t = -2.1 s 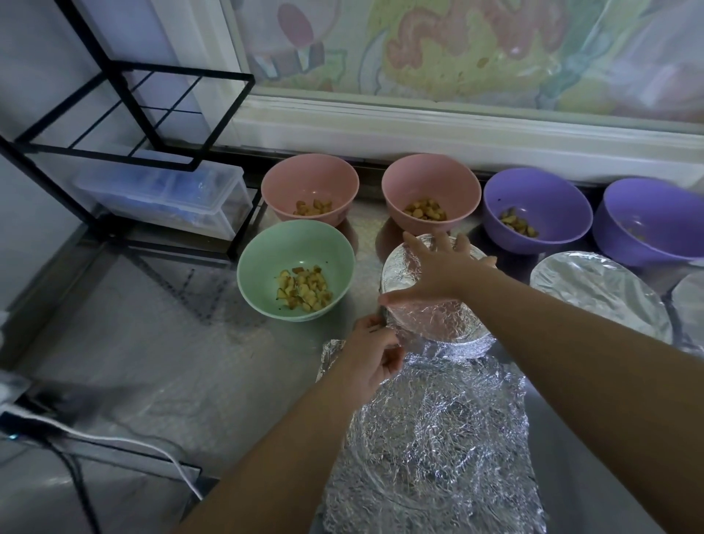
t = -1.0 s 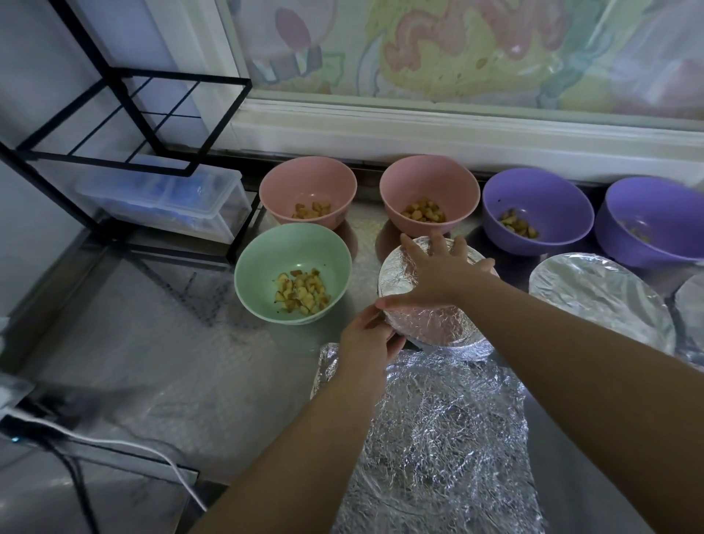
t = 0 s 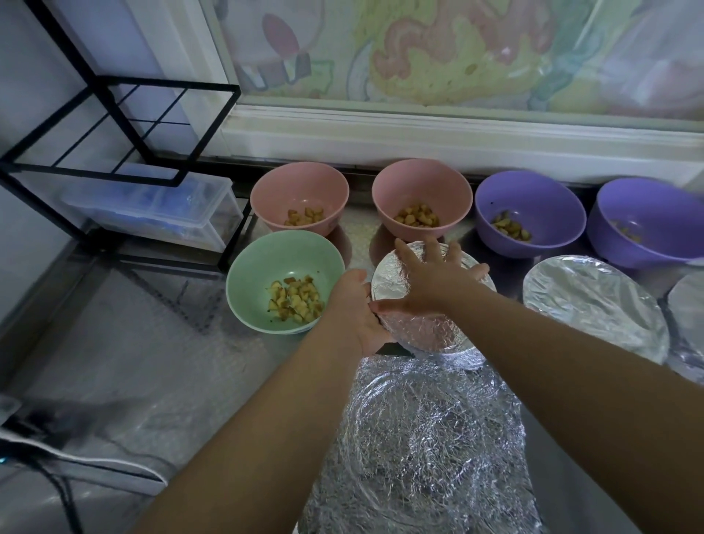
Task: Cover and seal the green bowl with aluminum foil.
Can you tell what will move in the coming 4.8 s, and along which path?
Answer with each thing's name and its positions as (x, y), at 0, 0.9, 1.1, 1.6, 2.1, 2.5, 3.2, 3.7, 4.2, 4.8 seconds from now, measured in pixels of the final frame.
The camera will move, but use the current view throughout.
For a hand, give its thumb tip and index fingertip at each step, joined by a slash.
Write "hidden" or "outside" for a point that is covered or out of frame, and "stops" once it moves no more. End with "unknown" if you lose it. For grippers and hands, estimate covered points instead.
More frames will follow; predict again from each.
foil-covered bowl: (431, 305) (435, 296) (435, 295) (434, 298) (433, 294) (434, 292) (432, 291) (434, 286) stops
left hand: (369, 278)/(398, 282) (383, 300)/(405, 295) (376, 286)/(388, 293) (385, 309)/(409, 305) (365, 293)/(387, 289) (370, 294)/(378, 296) (378, 293)/(397, 294) (392, 305)/(393, 312) (394, 306)/(394, 311) (384, 286)/(381, 297)
right hand: (369, 309)/(400, 240) (388, 314)/(411, 235) (387, 312)/(411, 236) (385, 310)/(416, 236) (379, 295)/(428, 237) (393, 293)/(431, 223) (383, 304)/(420, 232) (421, 338)/(425, 298) (418, 335)/(428, 335) (442, 346)/(444, 328)

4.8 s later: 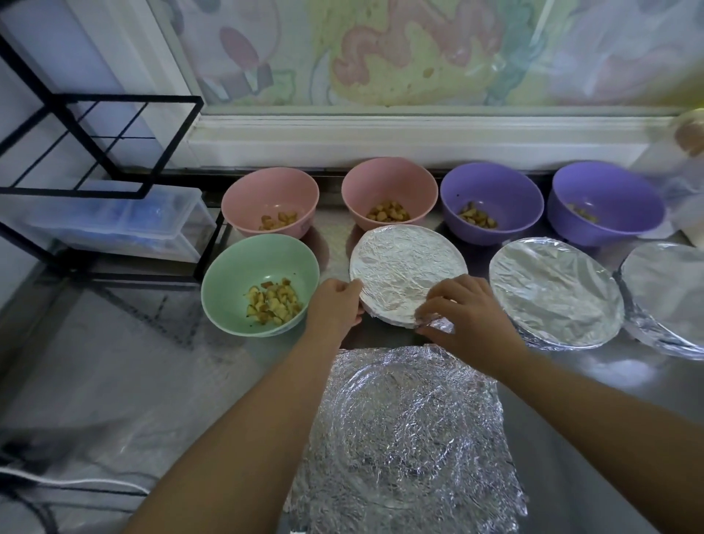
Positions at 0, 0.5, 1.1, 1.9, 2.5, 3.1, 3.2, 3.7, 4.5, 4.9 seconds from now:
left hand: (359, 282)/(357, 293) (371, 287)/(354, 294) (374, 312)/(386, 340) (376, 314)/(376, 341) (366, 317)/(378, 326) (390, 353)/(373, 335) (393, 349)/(379, 332) (376, 328)/(372, 325) (383, 324)/(378, 315) (387, 324)/(385, 314)
right hand: (418, 334)/(420, 317) (412, 326)/(420, 325) (382, 334)/(398, 333) (383, 323)/(393, 329) (397, 331)/(401, 327) (408, 343)/(391, 325) (406, 340)/(391, 325) (409, 334)/(395, 328) (391, 327)/(403, 324) (392, 321)/(406, 326)

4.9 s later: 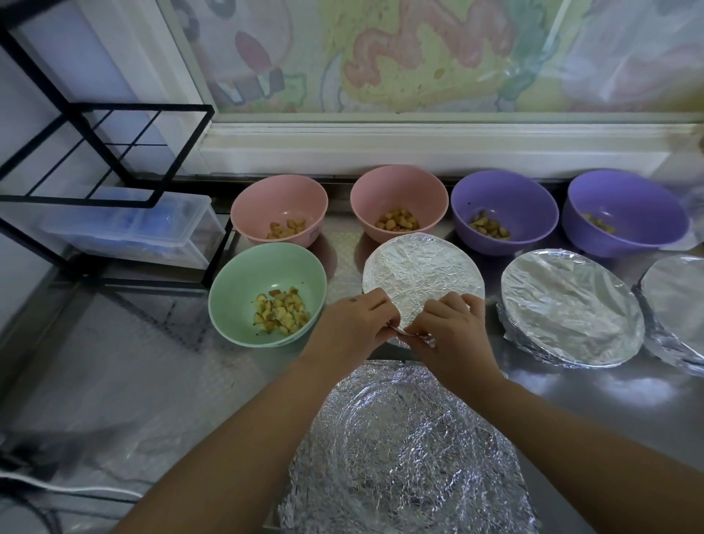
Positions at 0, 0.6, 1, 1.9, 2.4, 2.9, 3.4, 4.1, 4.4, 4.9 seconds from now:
left hand: (395, 336)/(392, 326) (393, 335)/(388, 331) (388, 335)/(385, 327) (395, 339)/(391, 334) (374, 331)/(373, 323) (386, 337)/(386, 333) (392, 339)/(389, 328) (399, 331)/(380, 325) (384, 335)/(367, 319) (377, 330)/(368, 311)
right hand: (400, 333)/(415, 339) (402, 349)/(413, 343) (401, 346)/(411, 339) (402, 339)/(409, 339) (414, 347)/(413, 332) (409, 338)/(415, 340) (400, 337)/(412, 341) (397, 344)/(409, 344) (398, 344)/(407, 346) (393, 347)/(399, 338)

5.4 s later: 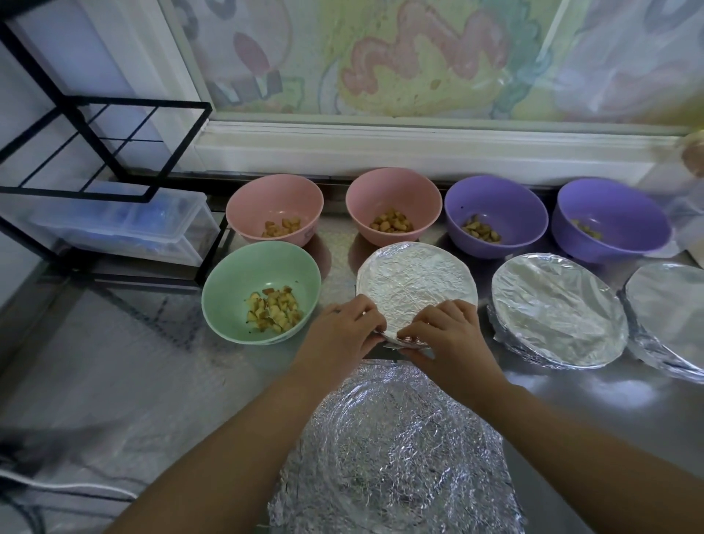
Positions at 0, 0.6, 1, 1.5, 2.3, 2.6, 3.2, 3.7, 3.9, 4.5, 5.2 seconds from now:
left hand: (381, 339)/(378, 329) (389, 344)/(378, 330) (390, 341)/(379, 332) (380, 332)/(373, 312) (369, 323)/(382, 322) (380, 308)/(389, 305) (370, 292)/(362, 289) (373, 315)/(375, 292) (374, 315)/(377, 292) (370, 318)/(372, 293) (378, 329)/(373, 317)
right hand: (402, 346)/(406, 339) (393, 346)/(401, 343) (396, 348)/(404, 342) (404, 344)/(405, 329) (403, 319)/(408, 304) (415, 268)/(429, 254) (456, 296)/(479, 273) (428, 318)/(419, 357) (429, 321)/(414, 356) (458, 302)/(448, 340) (463, 286)/(465, 299)

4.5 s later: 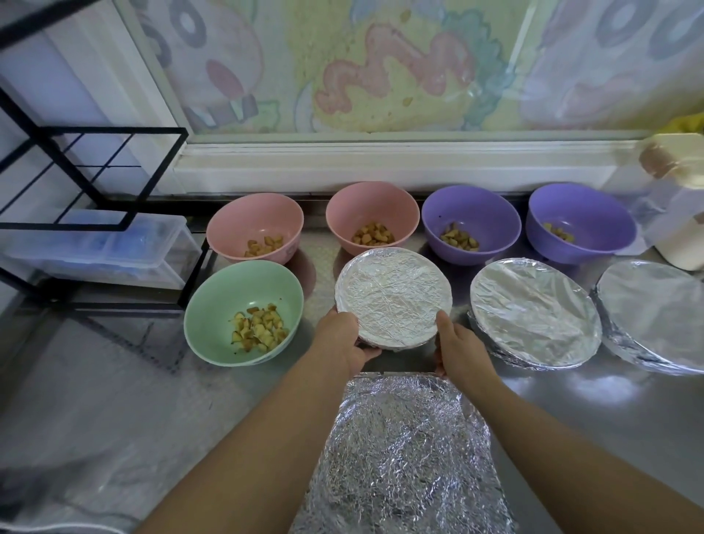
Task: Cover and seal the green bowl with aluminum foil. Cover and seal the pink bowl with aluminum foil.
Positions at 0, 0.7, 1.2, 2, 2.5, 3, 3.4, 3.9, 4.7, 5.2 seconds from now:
crinkled aluminum foil sheet: (391, 464) (391, 464) (391, 464) (391, 464) (392, 466) (392, 469) (379, 420) (257, 332) (251, 334) (242, 336)
left hand: (355, 332)/(356, 306) (363, 342)/(359, 330) (360, 331)/(363, 323) (343, 347)/(348, 337) (342, 438)/(326, 380) (344, 432)/(311, 369) (311, 387)/(278, 366) (188, 322)/(190, 339) (179, 331)/(167, 327) (263, 362)/(242, 294)
right hand: (439, 311)/(433, 349) (443, 295)/(447, 306) (451, 290)/(422, 300) (456, 324)/(439, 338) (430, 412)/(441, 364) (434, 402)/(438, 403) (445, 333)/(452, 343) (334, 275)/(351, 251) (308, 287)/(314, 259) (249, 328)/(265, 282)

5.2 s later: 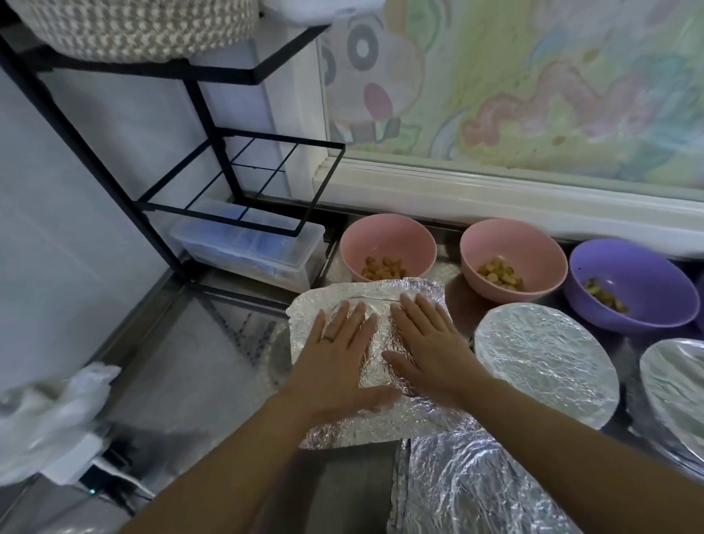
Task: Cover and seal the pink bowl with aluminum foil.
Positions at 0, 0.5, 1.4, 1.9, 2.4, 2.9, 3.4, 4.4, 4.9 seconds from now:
left hand: (399, 393)/(374, 314) (400, 415)/(371, 315) (402, 418)/(371, 316) (403, 416)/(369, 314) (403, 410)/(367, 314) (403, 414)/(368, 315) (372, 321)/(373, 289) (341, 305)/(357, 302) (322, 353)/(312, 328)
right hand: (387, 353)/(393, 305) (382, 344)/(397, 301) (382, 298)/(381, 315) (410, 307)/(398, 315) (412, 330)/(422, 305) (435, 346)/(434, 325) (360, 369)/(390, 288) (363, 422)/(378, 307) (355, 414)/(381, 306)

